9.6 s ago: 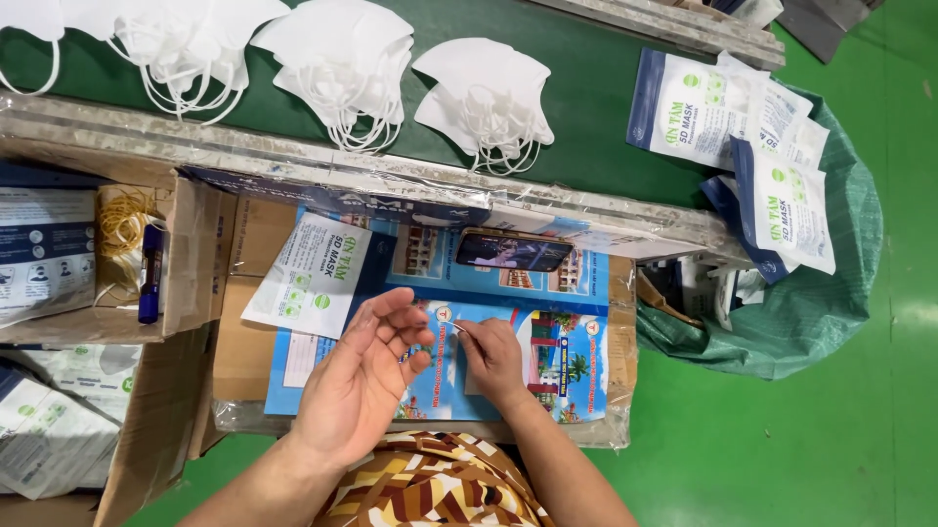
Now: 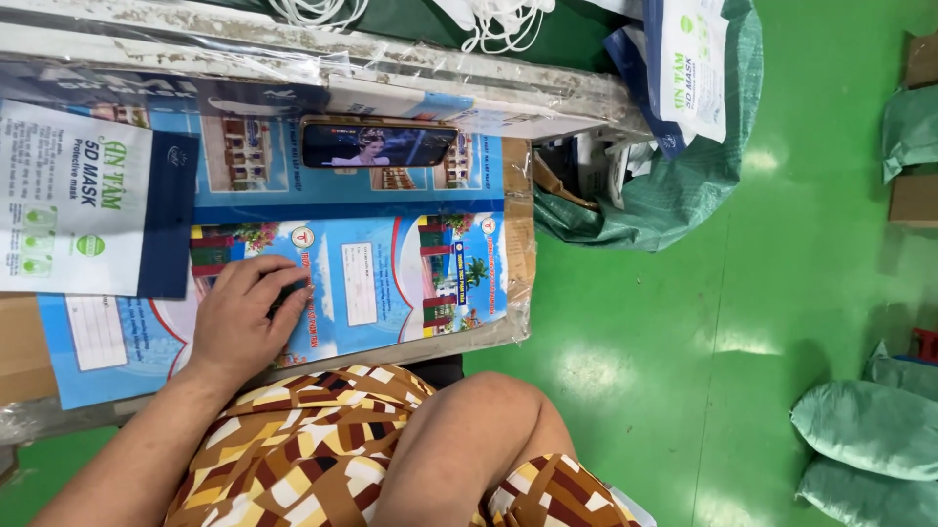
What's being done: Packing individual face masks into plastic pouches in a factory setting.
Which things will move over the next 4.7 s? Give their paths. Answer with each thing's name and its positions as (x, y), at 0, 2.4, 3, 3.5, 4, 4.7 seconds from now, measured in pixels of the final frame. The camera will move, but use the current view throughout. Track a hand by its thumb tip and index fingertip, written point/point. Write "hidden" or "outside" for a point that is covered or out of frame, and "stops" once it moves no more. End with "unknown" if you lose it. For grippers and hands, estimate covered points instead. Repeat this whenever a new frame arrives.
stack of white face masks: (495, 15) (495, 15) outside outside (279, 174) (293, 226)
filled white and navy mask pouches: hidden outside (720, 12) stops

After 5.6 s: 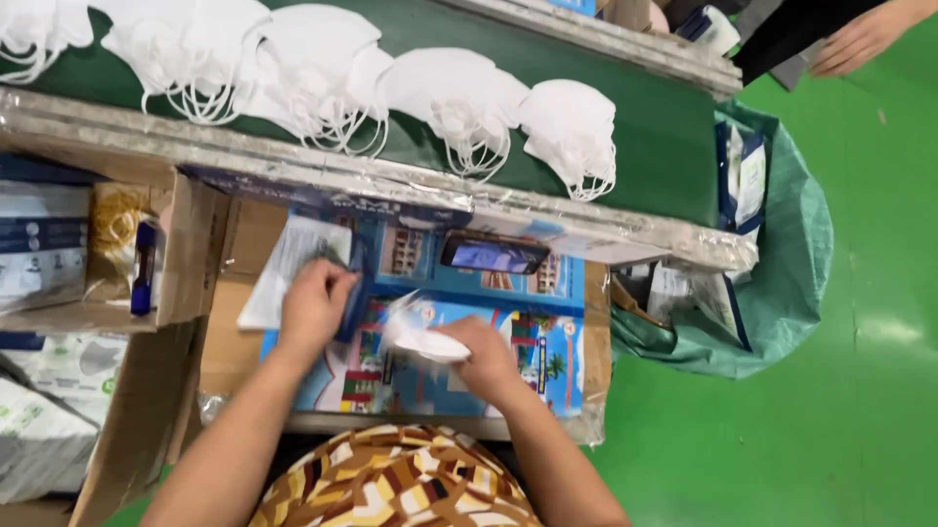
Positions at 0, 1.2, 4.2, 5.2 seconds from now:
white and navy mask pouch: (300, 271) (382, 344) hidden hidden
bunch of empty white and navy pouches: hidden hidden (344, 276) (311, 299)
left hand: (355, 279)/(343, 280) (410, 325)/(411, 327) (321, 340)/(320, 313) (270, 319)/(285, 298)
right hand: (445, 351)/(431, 333) (410, 367)/(404, 359) (375, 355)/(374, 347) (394, 394)/(398, 388)

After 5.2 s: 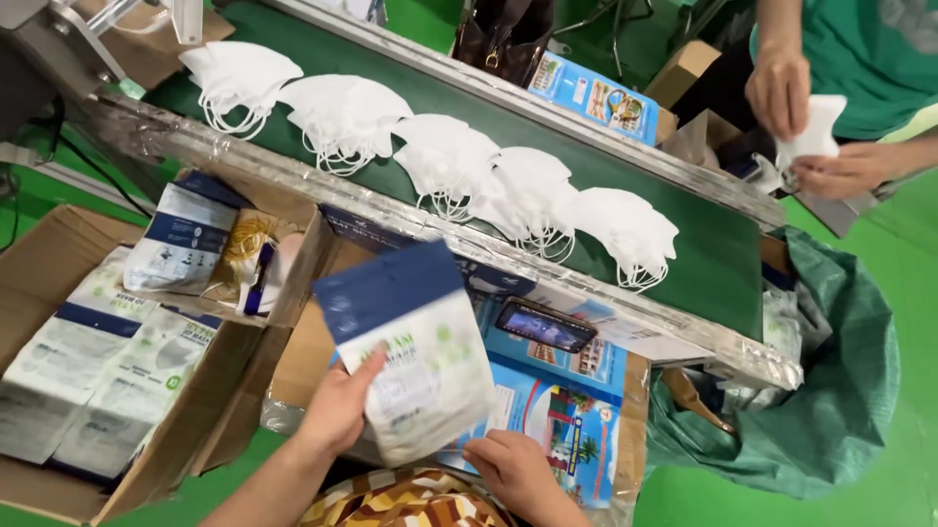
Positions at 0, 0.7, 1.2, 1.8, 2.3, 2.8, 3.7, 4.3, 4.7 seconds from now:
stack of white face masks: (627, 230) (627, 230) (627, 230) (627, 230) (627, 230) (627, 230) (701, 282) (762, 333) (522, 404)
bunch of empty white and navy pouches: (407, 348) (381, 320) (402, 363) (443, 352) (371, 369) (399, 337) (406, 367) stops
left hand: (381, 354)/(392, 340) (363, 341)/(367, 325) (375, 362)/(389, 356) (418, 348)/(439, 327) (378, 352)/(393, 331) (443, 381)/(452, 353) (323, 404)/(327, 394) (304, 289)/(298, 266) (382, 442)/(359, 393)
right hand: (467, 456)/(472, 451) (509, 463)/(510, 458) (502, 466)/(506, 440) (488, 418)/(491, 408) (488, 451)/(486, 433) (575, 474)/(577, 464) (701, 284)/(766, 282) (745, 347)/(834, 338) (523, 415)/(540, 387)

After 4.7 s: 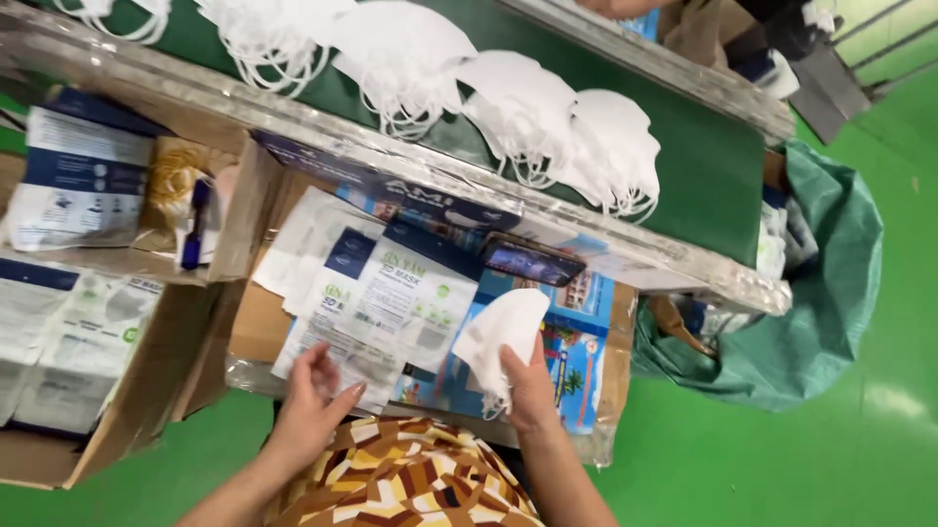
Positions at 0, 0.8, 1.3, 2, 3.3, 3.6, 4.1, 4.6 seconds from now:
stack of white face masks: (501, 340) (460, 317) (481, 333) (461, 335) hidden (471, 322) (451, 335) (450, 362)
bunch of empty white and navy pouches: (374, 307) (359, 310) (389, 286) (367, 286) (378, 288) stops
left hand: (357, 390)/(326, 341) (294, 289)/(306, 272) (362, 259)/(348, 222) (344, 355)/(298, 308) unknown
right hand: (502, 350)/(519, 317) (470, 327)/(499, 295) (486, 347)/(516, 323) (467, 348)/(496, 317) (467, 354)/(482, 308) (489, 343)/(487, 321) (444, 372)/(467, 331) (441, 371)/(451, 338)

